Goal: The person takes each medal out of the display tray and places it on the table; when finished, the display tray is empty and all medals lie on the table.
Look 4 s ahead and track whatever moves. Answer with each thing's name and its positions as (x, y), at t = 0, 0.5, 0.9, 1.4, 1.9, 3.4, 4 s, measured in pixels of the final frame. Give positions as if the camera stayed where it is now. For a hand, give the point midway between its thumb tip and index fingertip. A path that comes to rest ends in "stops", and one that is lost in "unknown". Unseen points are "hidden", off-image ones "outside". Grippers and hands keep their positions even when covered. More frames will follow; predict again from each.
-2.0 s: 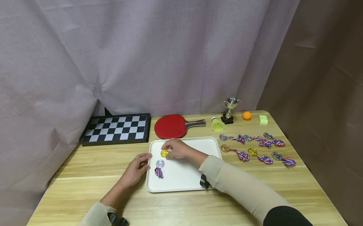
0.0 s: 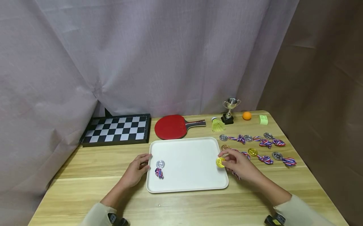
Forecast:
gold medal with striped ribbon: (221, 163) (234, 172) (234, 173) (234, 173) hidden (235, 173) (235, 173)
right hand: (225, 159) (240, 168) (239, 169) (238, 166) (211, 158) (168, 163) (172, 158)

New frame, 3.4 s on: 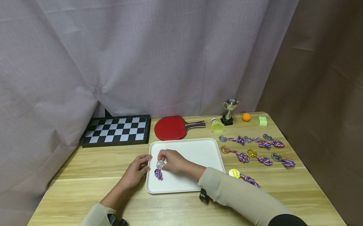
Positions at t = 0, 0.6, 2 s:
silver medal with striped ribbon: (160, 164) (166, 162) (261, 175)
right hand: (167, 164) (171, 159) (264, 171)

